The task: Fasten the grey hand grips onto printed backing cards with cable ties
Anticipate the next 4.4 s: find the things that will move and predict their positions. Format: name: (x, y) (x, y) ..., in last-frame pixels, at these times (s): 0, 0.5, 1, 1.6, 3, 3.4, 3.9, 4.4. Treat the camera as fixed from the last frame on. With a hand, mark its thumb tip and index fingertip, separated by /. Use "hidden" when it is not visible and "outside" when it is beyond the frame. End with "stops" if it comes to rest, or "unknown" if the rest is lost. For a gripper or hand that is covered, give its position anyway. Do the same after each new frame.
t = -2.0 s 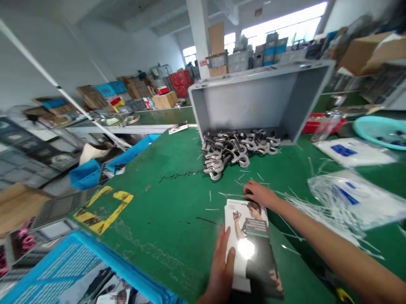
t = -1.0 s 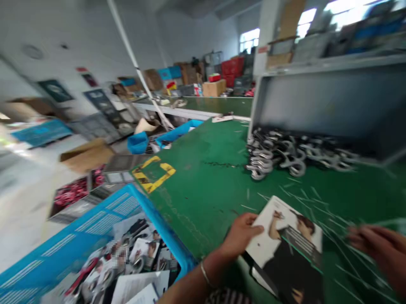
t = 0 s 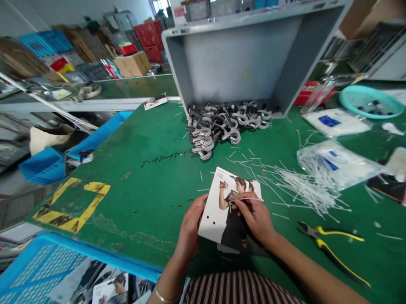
printed backing card: (228, 211) (227, 208) (226, 211) (229, 193) (220, 199) (219, 201) (223, 201) (231, 198)
white cable tie: (245, 198) (242, 196) (235, 197) (234, 179) (227, 193) (226, 194) (229, 195) hidden
left hand: (207, 204)/(210, 197) (224, 206)/(222, 197) (217, 234)/(229, 225) (227, 202)/(233, 201) (216, 205)/(219, 206) (215, 205)/(217, 204) (211, 200)/(215, 193) (221, 207)/(219, 197)
right hand: (238, 201)/(234, 200) (231, 199)/(230, 202) (233, 198)/(231, 199) (234, 187)/(232, 188) (230, 195)/(227, 197) (230, 197)/(225, 198) (230, 198)/(229, 202) (277, 192)/(279, 193)

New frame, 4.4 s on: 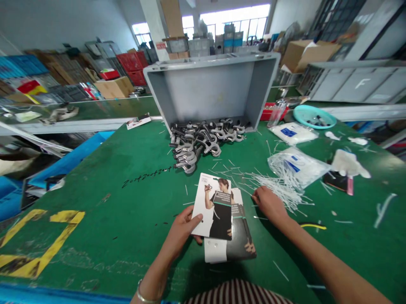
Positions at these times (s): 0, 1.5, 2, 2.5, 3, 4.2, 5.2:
printed backing card: (213, 207) (228, 227) (216, 221) (226, 214) (227, 220) (226, 224) (226, 218)
white cable tie: hidden (233, 187) (216, 200) (218, 180) (212, 193) (213, 198) (230, 233)
left hand: (203, 216)/(203, 207) (206, 209)/(207, 206) (209, 201)/(211, 197) (210, 203)/(209, 201) (205, 229)/(212, 227) (209, 214)/(208, 209) (204, 222)/(201, 217)
right hand: (254, 196)/(256, 197) (236, 186)/(232, 185) (220, 201)/(213, 199) (217, 187)/(216, 190) (214, 195)/(214, 198) (214, 203)/(213, 203) (224, 154)/(217, 151)

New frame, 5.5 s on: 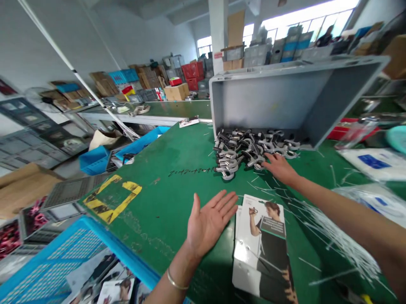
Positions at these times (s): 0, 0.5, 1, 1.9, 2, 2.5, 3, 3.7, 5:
printed backing card: (262, 244) (262, 244) (262, 244) (262, 244) (262, 244) (262, 244) (262, 244) (262, 244) (258, 236)
grey hand grip: (259, 159) (275, 228) (268, 237) (267, 238) (267, 238) (267, 238) (266, 239) (266, 240) (257, 237)
left hand: (197, 193)/(226, 191) (260, 216)/(274, 197) (256, 231)/(263, 219) (266, 226)/(268, 227) (266, 226)/(268, 227) (266, 227)/(268, 228) (264, 224)/(267, 225) (264, 225)/(267, 226) (258, 267)/(248, 242)
right hand: (269, 166)/(263, 165) (279, 200)/(273, 204) (279, 244)/(276, 225) (270, 240)/(267, 245) (269, 239)/(267, 244) (268, 238)/(267, 243) (268, 239)/(267, 243) (267, 238)/(266, 243) (271, 243)/(267, 241)

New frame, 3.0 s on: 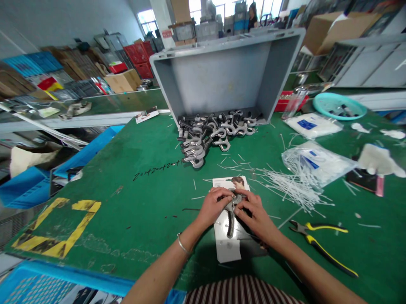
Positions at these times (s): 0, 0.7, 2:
left hand: (232, 198)/(235, 198) (232, 198)/(235, 198) (232, 235)/(221, 218)

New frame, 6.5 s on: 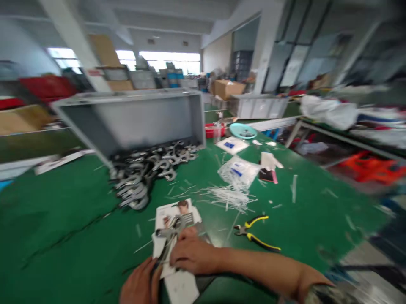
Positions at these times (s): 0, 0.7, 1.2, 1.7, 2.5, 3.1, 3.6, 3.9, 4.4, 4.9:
printed backing card: (177, 235) hidden hidden (135, 238) (124, 245) (144, 240) (110, 244) (115, 245) (48, 279) outside
grey hand grip: (173, 236) hidden hidden (149, 237) (144, 241) (149, 245) (118, 240) (122, 241) (45, 280) outside
yellow and black cutting pliers: (249, 231) (246, 231) (236, 228) (193, 254) (168, 262) (172, 266) (178, 255) (175, 259) (202, 277) (227, 284)
right hand: (167, 274)/(169, 277) (258, 254)/(251, 220) (235, 244)/(231, 245) (191, 274)/(187, 274) (166, 269)/(163, 271) (167, 278)/(169, 287) (176, 272)/(173, 262) (169, 277)/(168, 263) (198, 299)/(194, 294) (226, 219)/(225, 221)

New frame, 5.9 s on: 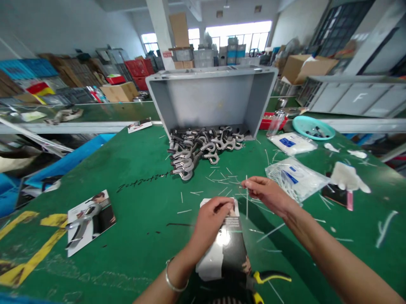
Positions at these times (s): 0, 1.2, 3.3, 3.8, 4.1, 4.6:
printed backing card: (222, 238) (205, 224) hidden hidden hidden (209, 228)
white cable tie: (247, 196) (234, 204) hidden hidden hidden (211, 211)
left hand: (232, 206)/(236, 204) (191, 218)/(193, 215) unknown
right hand: (246, 183)/(243, 186) (236, 199)/(233, 198) unknown

